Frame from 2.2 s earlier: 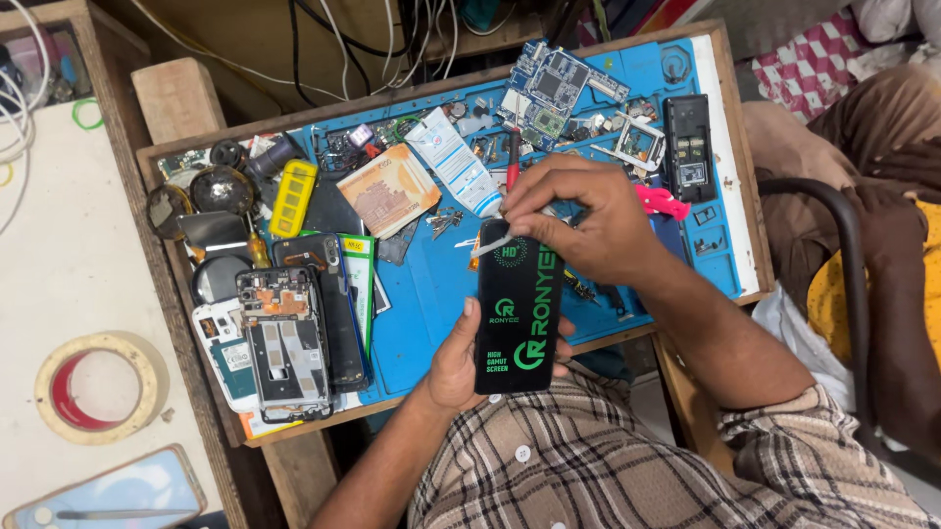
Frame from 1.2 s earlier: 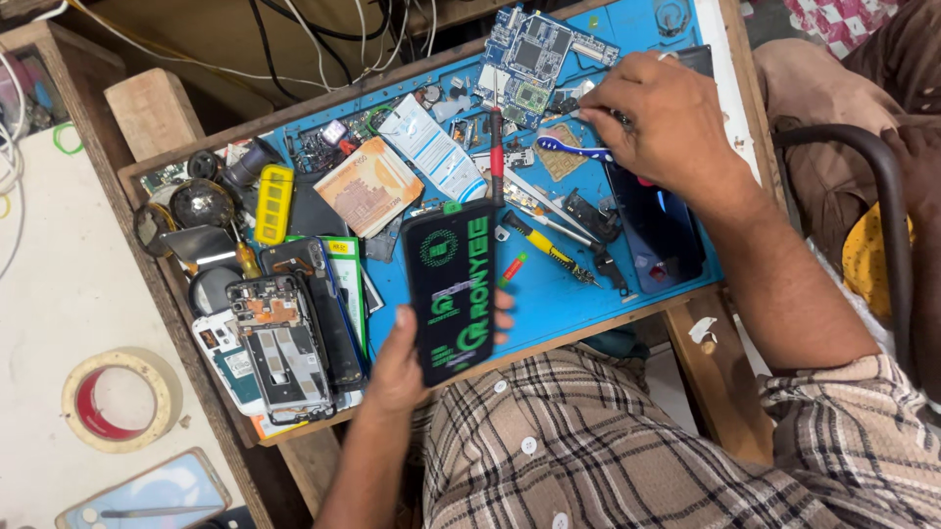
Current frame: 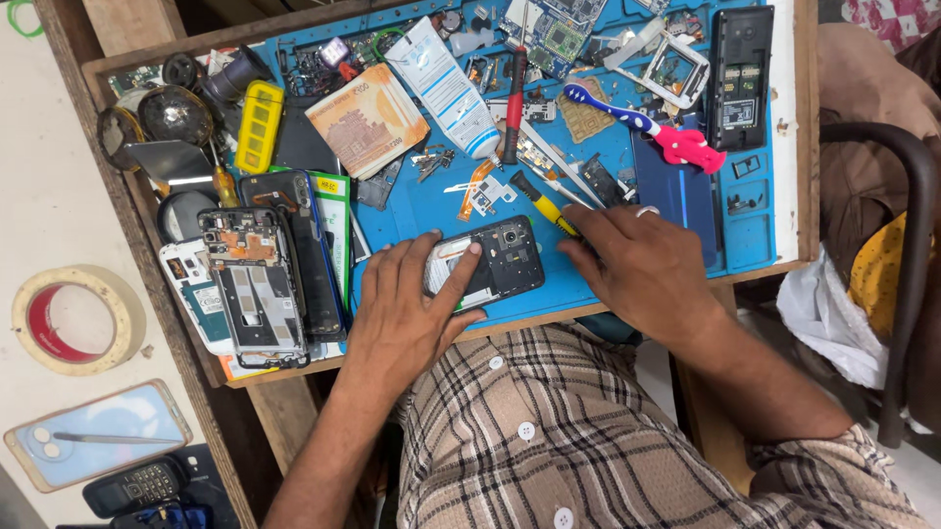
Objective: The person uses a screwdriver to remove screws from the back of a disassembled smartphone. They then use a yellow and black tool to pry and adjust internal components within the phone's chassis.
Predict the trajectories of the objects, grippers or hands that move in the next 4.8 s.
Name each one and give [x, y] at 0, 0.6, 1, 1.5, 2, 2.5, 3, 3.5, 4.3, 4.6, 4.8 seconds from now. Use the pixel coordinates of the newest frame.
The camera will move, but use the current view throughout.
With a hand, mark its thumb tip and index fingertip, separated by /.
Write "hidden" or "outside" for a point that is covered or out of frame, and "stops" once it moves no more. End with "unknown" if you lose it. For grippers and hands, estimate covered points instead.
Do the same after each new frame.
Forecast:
black smartphone with back cover removed: [470, 269] [475, 269] [466, 271] [394, 253] [408, 258] [421, 251] [471, 277] [479, 272] [480, 272] [488, 267] [480, 273]
yellow and black screwdriver: [550, 209] [588, 175] [611, 179] [504, 230] [504, 250] [479, 348] [643, 232] [500, 200] outside [817, 13] [788, 60]
left hand: [479, 318]/[475, 248] [481, 314]/[488, 251] [466, 324]/[464, 247] [383, 312]/[376, 224] [399, 318]/[384, 230] [418, 308]/[407, 226] [481, 315]/[494, 255] [490, 311]/[493, 252] [496, 307]/[494, 244] [534, 288]/[531, 226] [575, 229]/[595, 168]
right hand: [562, 246]/[569, 213] [604, 223]/[611, 174] [630, 225]/[619, 214] [501, 268]/[499, 222] [536, 273]/[513, 240] [502, 345]/[472, 327] [679, 263]/[636, 263] [532, 227]/[498, 187] [737, 17]/outside [714, 95]/[725, 74] [693, 149]/[708, 119]

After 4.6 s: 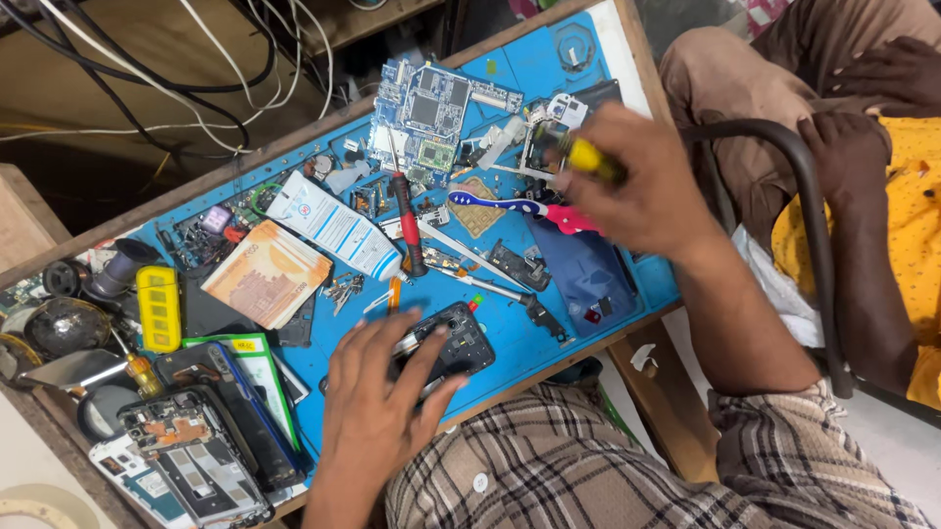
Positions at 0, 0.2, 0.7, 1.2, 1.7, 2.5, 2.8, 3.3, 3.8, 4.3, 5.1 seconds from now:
yellow and black screwdriver: [585, 156] [576, 197] [585, 231] [548, 253] [592, 238] [439, 279] [444, 262] [398, 287] [422, 248] [443, 233] [433, 251]
clump of small metal parts with orange flex cable: [391, 297] [391, 297] [391, 297] [391, 297] [391, 297] [391, 297] [391, 297] [365, 309] [382, 302] [392, 289] [398, 297]
thin silver screwdriver: [488, 285] [488, 285] [483, 272] [472, 228] [447, 268] hidden hidden hidden hidden hidden hidden
left hand: [465, 380]/[444, 327] [487, 314]/[485, 258] [440, 271]/[437, 250] [447, 238]/[427, 223] [327, 269]/[289, 242] [362, 309]/[343, 288] [352, 311]/[342, 294] [355, 326]/[347, 313] [346, 318]/[334, 300] [352, 320]/[348, 303] [391, 319]/[386, 311]
right hand: [566, 173]/[569, 153] [564, 222]/[567, 194] [569, 244]/[577, 222] [521, 282]/[545, 234] [573, 241]/[580, 219] [436, 294]/[420, 257] [440, 277]/[426, 249] [370, 327]/[360, 290] [385, 289]/[381, 269] [404, 275]/[402, 252] [418, 309]/[400, 266]

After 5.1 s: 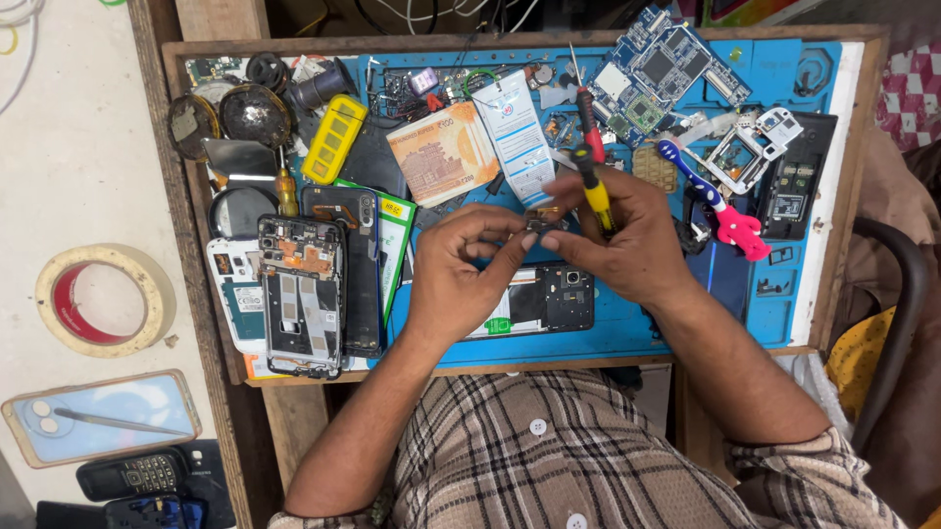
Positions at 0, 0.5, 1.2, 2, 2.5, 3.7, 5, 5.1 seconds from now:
yellow and black screwdriver: [595, 193] [589, 190] [564, 214] [578, 218] [597, 213] [575, 223] [555, 218] [567, 216]
clump of small metal parts with orange flex cable: [540, 222] [537, 219] [513, 229] [525, 234] [532, 224] [530, 236] [492, 251] [500, 247]
small scalpel blade: hidden [442, 284] [430, 305] [415, 330] hidden hidden hidden hidden
left hand: [526, 240]/[525, 230] [474, 265]/[475, 255] [384, 348]/[376, 338] [408, 340]/[399, 307] [432, 296]/[433, 273] [510, 259]/[505, 230] [486, 266]/[472, 228] [474, 256]/[457, 223]
right hand: [550, 242]/[554, 194] [551, 212]/[550, 204] [534, 233]/[532, 224] [547, 237]/[547, 227] [566, 235]/[566, 223] [553, 251]/[548, 232] [534, 252]/[537, 248] [543, 250]/[550, 248]

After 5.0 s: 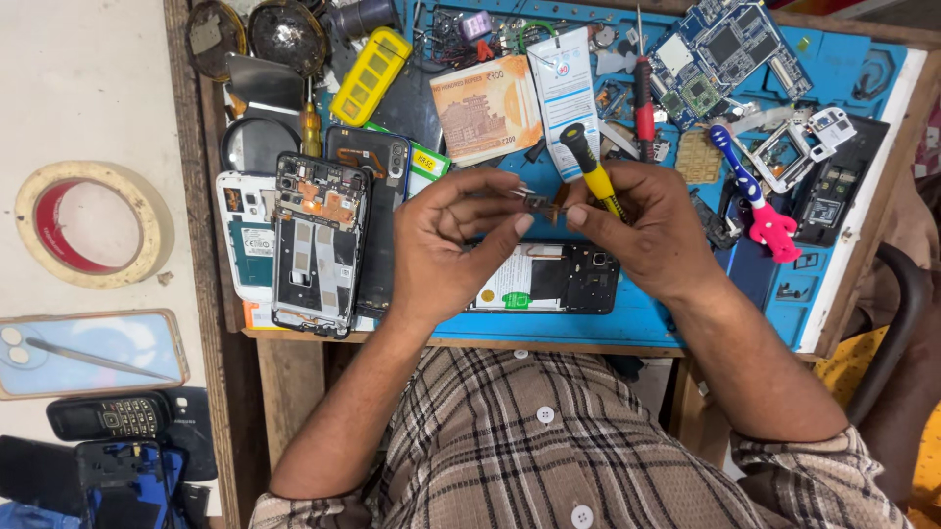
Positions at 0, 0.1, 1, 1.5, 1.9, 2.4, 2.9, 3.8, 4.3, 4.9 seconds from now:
yellow and black screwdriver: [597, 181] [608, 181] [469, 238] [629, 184] [639, 182] [604, 203] [613, 183] [620, 177] [599, 215] [648, 207]
clump of small metal parts with orange flex cable: [544, 203] [548, 202] [579, 183] stops
small scalpel blade: [522, 193] [508, 187] [434, 265] stops
left hand: [520, 224]/[511, 181] [509, 212]/[497, 173] [346, 196]/[326, 180] [505, 203]/[506, 178] [522, 199]/[537, 168] [527, 191]/[531, 173] [504, 193]/[512, 184] [541, 181]/[540, 171] [571, 264]/[569, 232] [523, 262]/[523, 255]
right hand: [570, 214]/[572, 211] [578, 214]/[584, 213] [467, 266]/[477, 245] [620, 220]/[601, 177] [624, 207]/[621, 183] [592, 223]/[593, 200] [573, 197]/[572, 181] [609, 194]/[590, 202] [580, 242]/[570, 249] [635, 235]/[614, 222]

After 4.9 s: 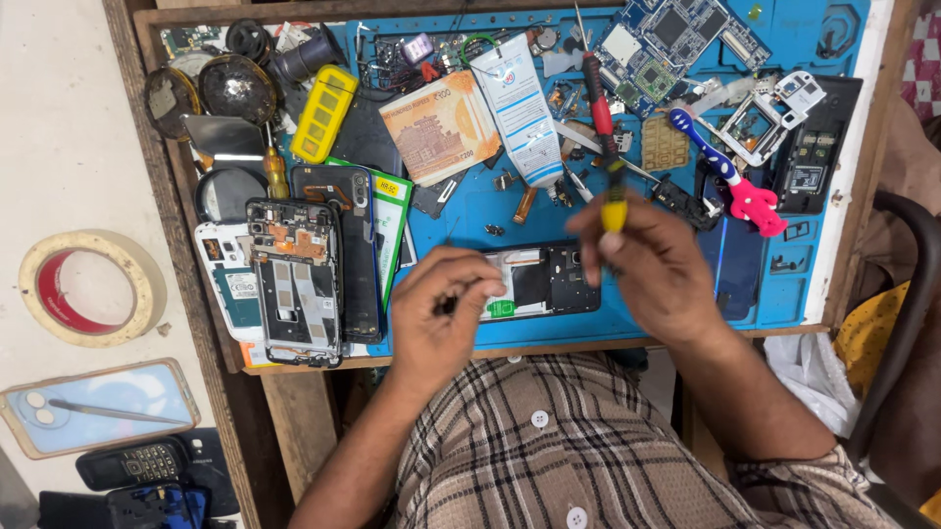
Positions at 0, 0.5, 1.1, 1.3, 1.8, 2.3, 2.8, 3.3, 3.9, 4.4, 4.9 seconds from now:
yellow and black screwdriver: [613, 213] [668, 215] [612, 317] [630, 317] [642, 322] [642, 323] [645, 324] [718, 307] [671, 320] [651, 313] [675, 312]
left hand: [496, 281]/[495, 273] [455, 270]/[458, 256] [511, 316]/[504, 307] [522, 319]/[514, 309] [529, 317]/[523, 301] [531, 317]/[527, 295] [531, 315]/[525, 293] [561, 332]/[561, 291] [546, 328]/[550, 287] stops
right hand: [602, 243]/[583, 231] [613, 241]/[682, 176] [558, 327]/[679, 306] [569, 319]/[718, 307] [590, 327]/[715, 318] [590, 329]/[706, 327] [592, 327]/[718, 328] [660, 294]/[825, 307] [632, 308]/[731, 330] [620, 317]/[663, 312] [636, 305]/[742, 329]

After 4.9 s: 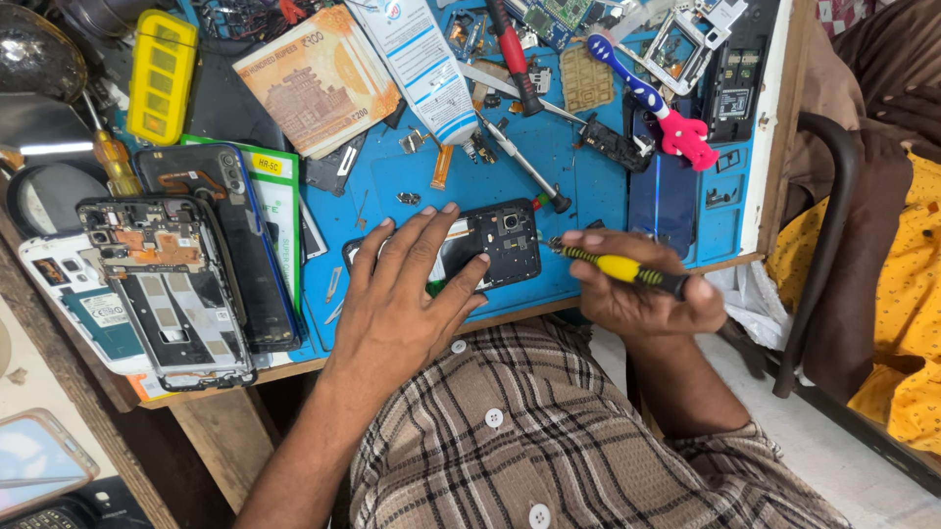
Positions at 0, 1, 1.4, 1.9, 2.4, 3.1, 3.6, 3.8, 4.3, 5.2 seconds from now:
yellow and black screwdriver: [617, 267] [595, 281] [595, 267] [597, 263] [598, 258] [588, 266] [670, 219] [586, 196] [517, 159] [534, 140]
left hand: [483, 304]/[482, 261] [488, 300]/[479, 247] [481, 301]/[477, 248] [478, 304]/[472, 247] [467, 297]/[440, 237] [451, 295]/[435, 237] [452, 294]/[426, 270] [446, 286]/[418, 280] [411, 229]/[395, 196] [414, 213]/[415, 197]
right hand: [578, 265]/[688, 278] [565, 282]/[637, 290] [571, 289]/[652, 268] [556, 287]/[642, 268] [556, 300]/[632, 258] [562, 283]/[638, 257] [621, 229]/[757, 201] [558, 215]/[671, 176] [495, 178]/[577, 119] [522, 161]/[588, 53]

